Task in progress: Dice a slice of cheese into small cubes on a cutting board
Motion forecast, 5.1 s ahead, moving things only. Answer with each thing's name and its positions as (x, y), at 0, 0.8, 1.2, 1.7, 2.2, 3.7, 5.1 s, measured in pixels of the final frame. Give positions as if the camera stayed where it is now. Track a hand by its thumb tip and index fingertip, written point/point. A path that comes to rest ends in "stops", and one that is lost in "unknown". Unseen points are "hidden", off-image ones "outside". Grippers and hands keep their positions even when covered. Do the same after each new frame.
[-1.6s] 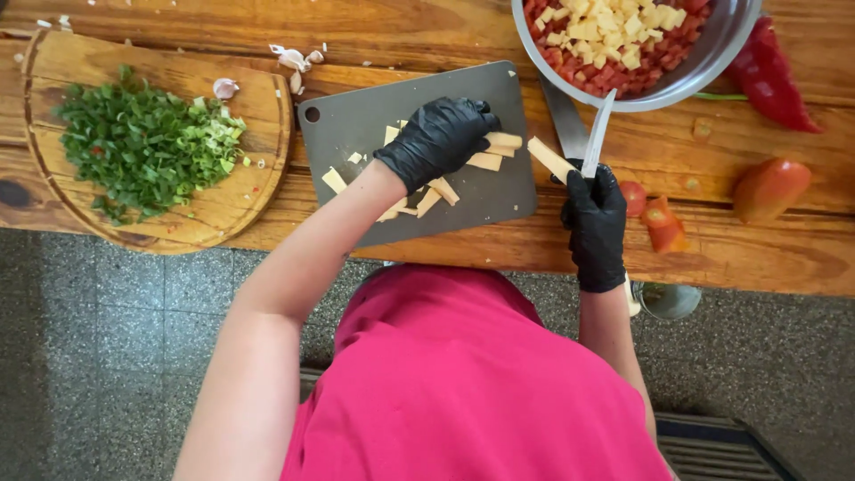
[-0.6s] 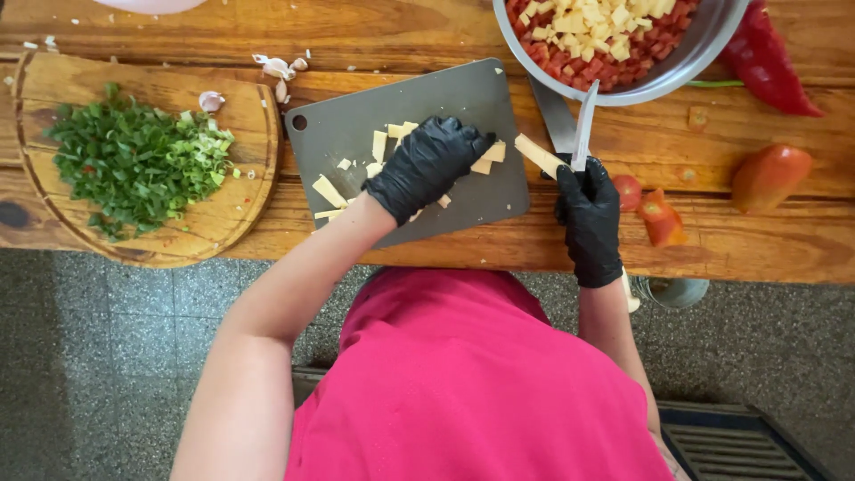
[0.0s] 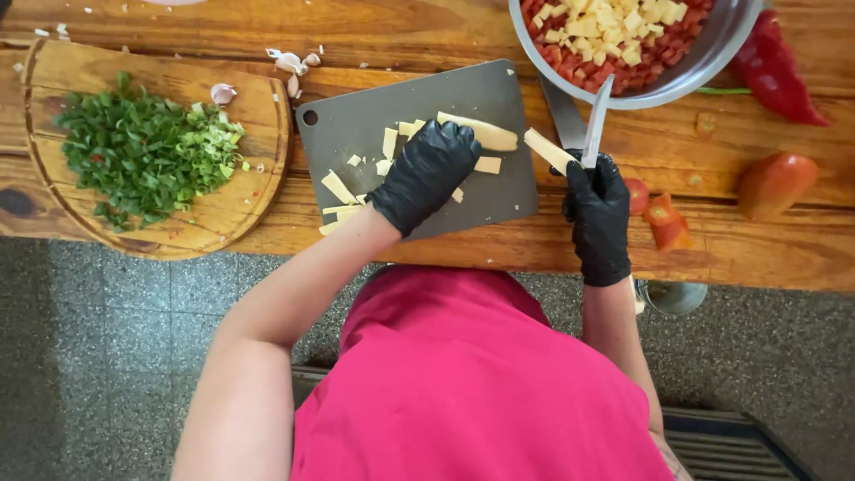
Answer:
small paring knife: (593, 138) (604, 146) (597, 134) (530, 130) (538, 132) (479, 147) (479, 151)
stack of cheese slices: (478, 132) (491, 126) (427, 84) (355, 128) (474, 104) (466, 131) (465, 131)
long cheese strip: (550, 152) (559, 158) (551, 147) (490, 149) (487, 158) hidden hidden
left hand: (468, 149)/(463, 156) (496, 144)/(503, 105) (428, 108)/(427, 59) (369, 141)/(346, 109) (470, 126)/(477, 86) (468, 150)/(465, 116) (473, 148)/(458, 124)
right hand: (569, 162)/(574, 159) (582, 171)/(581, 164) (574, 164)/(577, 156) (513, 160)/(515, 152) (504, 162)/(516, 151) (478, 189)/(485, 159) (484, 183)/(482, 157)

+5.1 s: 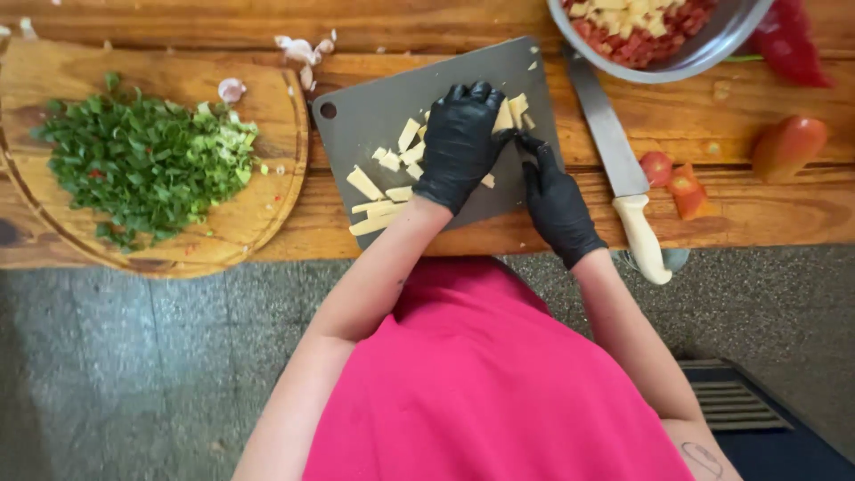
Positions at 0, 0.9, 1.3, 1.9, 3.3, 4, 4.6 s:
small paring knife: (520, 135) (510, 124) (513, 130) (502, 127) (505, 135) (488, 144) (490, 131)
stack of cheese slices: (502, 115) (491, 117) (491, 119) (480, 119) (478, 120) stops
left hand: (511, 131)/(496, 108) (495, 133)/(491, 95) (495, 136)/(494, 92) (486, 134)/(476, 99) (485, 136)/(469, 89) (479, 142)/(463, 105) (475, 138)/(464, 99)
right hand: (527, 167)/(522, 141) (517, 168)/(513, 130) (526, 157)/(515, 133) (515, 162)/(503, 130) (520, 159)/(508, 130) (497, 186)/(497, 162) (516, 187)/(497, 144)

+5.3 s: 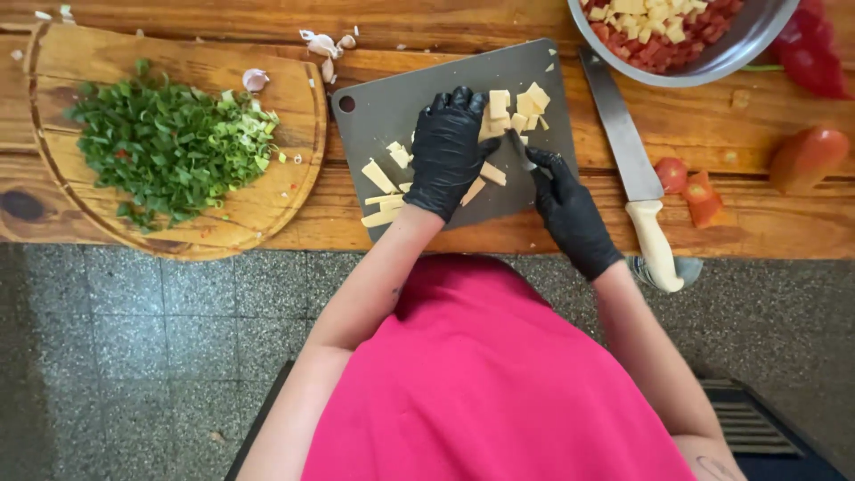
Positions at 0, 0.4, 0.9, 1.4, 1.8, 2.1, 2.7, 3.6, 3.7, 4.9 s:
small paring knife: (520, 148) (507, 126) (502, 126) (503, 135) (507, 132) (500, 136) (505, 146) (501, 150) (502, 140) (482, 131)
stack of cheese slices: (488, 124) (486, 119) (485, 119) (487, 116) (485, 126) (482, 123) (482, 122) (474, 119) stops
left hand: (495, 138)/(481, 102) (492, 139)/(471, 100) (488, 135)/(476, 109) (484, 130)/(477, 104) (490, 148)/(472, 106) (487, 139)/(471, 105) (483, 131)/(475, 101) (483, 135)/(457, 101) (484, 135)/(454, 89) (453, 122)/(455, 99)
right hand: (537, 176)/(528, 154) (525, 179)/(521, 141) (520, 179)/(511, 140) (514, 181)/(503, 148) (522, 176)/(520, 144) (513, 188)/(504, 155) (519, 186)/(510, 154) (515, 190)/(505, 160) (516, 184)/(507, 150) (508, 179)/(488, 131)

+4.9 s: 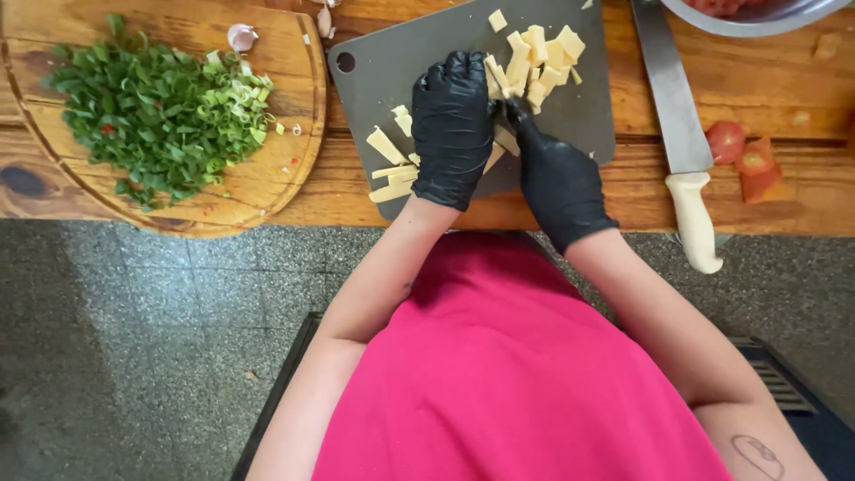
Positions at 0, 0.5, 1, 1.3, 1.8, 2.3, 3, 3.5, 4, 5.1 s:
small paring knife: (505, 99) (526, 107) (513, 94) (510, 91) (523, 118) (508, 98) (506, 101) (500, 89) (512, 116) (501, 94)
stack of cheese slices: (492, 79) (484, 82) (496, 73) (497, 75) (497, 74) (489, 76) (480, 70) (483, 70) (482, 75) (471, 84)
left hand: (471, 90)/(473, 61) (496, 108)/(462, 80) (501, 95)/(477, 59) (499, 89)/(481, 62) (498, 90)/(480, 45) (491, 86)/(475, 50) (486, 87)/(464, 44) (488, 83)/(468, 45) (456, 79)/(474, 45) (459, 89)/(493, 60)
right hand: (533, 155)/(512, 99) (547, 154)/(537, 109) (538, 155)/(528, 112) (539, 157)/(521, 102) (549, 162)/(534, 125) (534, 153)/(514, 109) (532, 154)/(518, 111) (534, 144)/(509, 95) (542, 162)/(530, 126) (540, 131)/(507, 101)

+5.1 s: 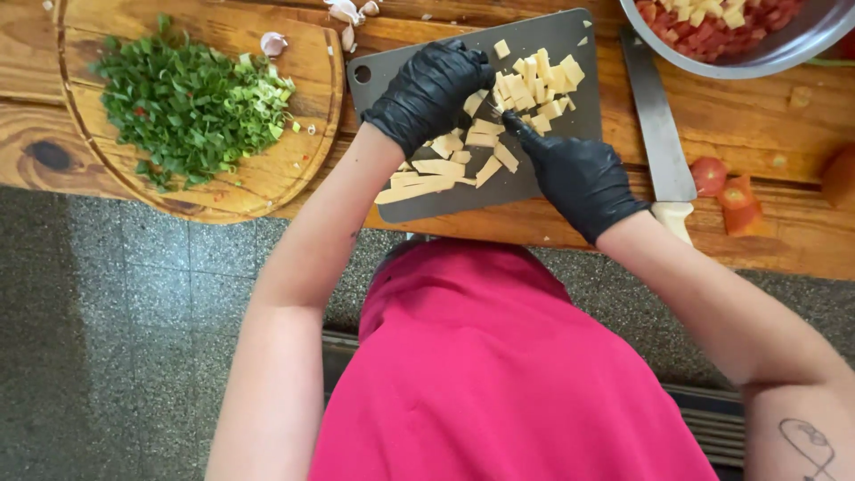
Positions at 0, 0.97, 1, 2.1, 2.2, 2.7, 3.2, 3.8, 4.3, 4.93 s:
small paring knife: (501, 112) (530, 116) (530, 117) (490, 106) (489, 105) (506, 122) (516, 109) (549, 108) (506, 125) (468, 105)
short cheese piece: hidden hidden hidden (409, 92) (409, 92) (409, 92) (409, 92) (400, 83) (455, 85) (455, 92)
left hand: (463, 106)/(495, 81) (465, 92)/(463, 73) (472, 98)/(463, 72) (463, 103)/(480, 78) (462, 101)/(480, 76) (464, 113)/(488, 83) (520, 123)/(502, 98) (398, 98)/(396, 76) (457, 102)/(449, 69) (453, 101)/(448, 84)
right hand: (535, 149)/(506, 118) (566, 164)/(548, 122) (567, 166)/(551, 123) (514, 152)/(510, 117) (509, 147)/(502, 116) (535, 154)/(522, 123) (534, 151)/(527, 110) (555, 148)/(556, 106) (519, 162)/(510, 128) (511, 154)/(477, 108)

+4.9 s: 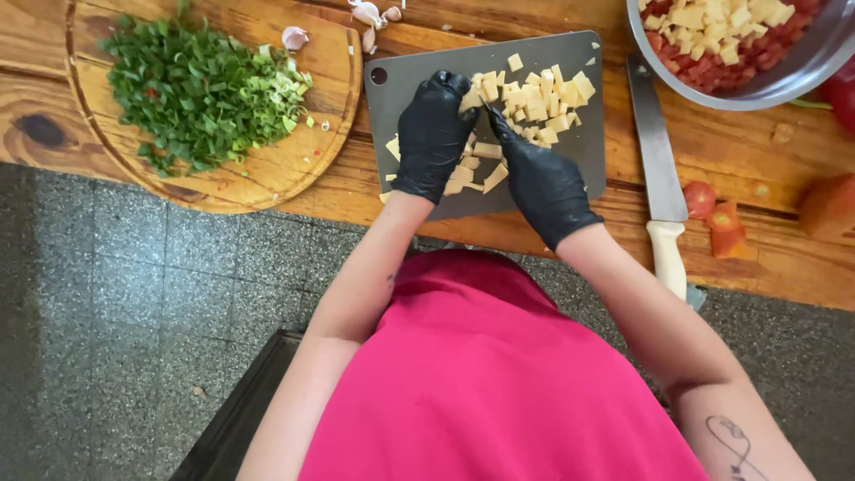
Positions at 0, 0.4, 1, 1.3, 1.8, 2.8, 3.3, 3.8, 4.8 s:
small paring knife: (489, 110) (497, 105) (492, 131) (477, 111) (488, 129) (484, 129) (557, 136) (565, 143) (450, 112)
small cheese piece: hidden hidden hidden hidden hidden hidden (460, 98) (440, 97) (437, 107)
left hand: (472, 105)/(468, 88) (469, 108)/(465, 86) (471, 106)/(463, 86) (461, 106)/(457, 87) (468, 108)/(459, 79) (438, 105)/(450, 60) (491, 148)/(491, 141) (436, 111)/(431, 90) (426, 109)/(439, 97)
right hand: (525, 161)/(497, 113) (523, 156)/(508, 113) (526, 186)/(506, 150) (513, 165)/(488, 120) (530, 176)/(505, 145) (526, 178)/(493, 139) (577, 200)/(572, 168) (581, 186)/(571, 157) (519, 143)/(457, 110)

